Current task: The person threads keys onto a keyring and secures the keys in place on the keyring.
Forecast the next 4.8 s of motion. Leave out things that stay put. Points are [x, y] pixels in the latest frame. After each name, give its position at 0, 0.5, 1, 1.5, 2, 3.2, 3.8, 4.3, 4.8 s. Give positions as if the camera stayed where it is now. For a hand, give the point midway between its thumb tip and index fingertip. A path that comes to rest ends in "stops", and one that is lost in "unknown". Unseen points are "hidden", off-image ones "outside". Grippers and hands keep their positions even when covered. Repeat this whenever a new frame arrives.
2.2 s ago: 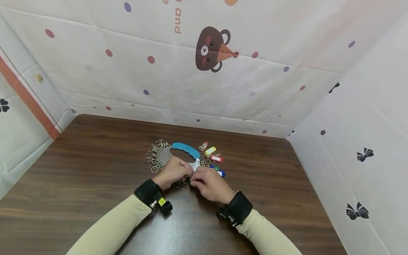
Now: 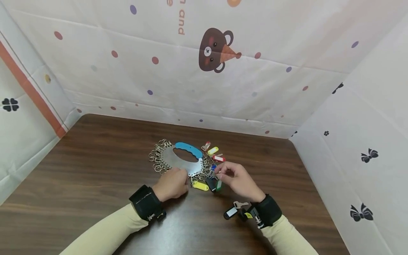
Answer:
key with green tag: [219, 183] [206, 183] [203, 184] [200, 181] [197, 180] [195, 181] [193, 183] [195, 187] [181, 188]
left hand: [182, 189] [186, 189] [190, 179] [190, 177] [191, 175] [192, 172] [189, 173] [189, 172] [178, 186]
right hand: [220, 179] [207, 178] [196, 176] [197, 175] [195, 174] [193, 178] [190, 182] [189, 181] [228, 192]

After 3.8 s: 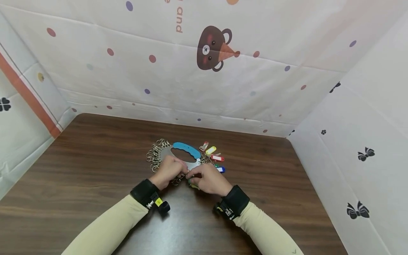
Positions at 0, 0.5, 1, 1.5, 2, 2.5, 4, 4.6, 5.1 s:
key with green tag: [191, 183] [194, 187] [180, 189] [188, 193] stops
key with black tag: [231, 211] [231, 211] [231, 211] [232, 215] [229, 210] [218, 203] [189, 183] stops
left hand: [187, 173] [187, 172] [176, 186] [178, 189] [171, 188] [177, 174] [184, 172] [183, 172] [187, 174]
right hand: [188, 182] [187, 182] [226, 191] [235, 205] [233, 207] [221, 197] [188, 176] stops

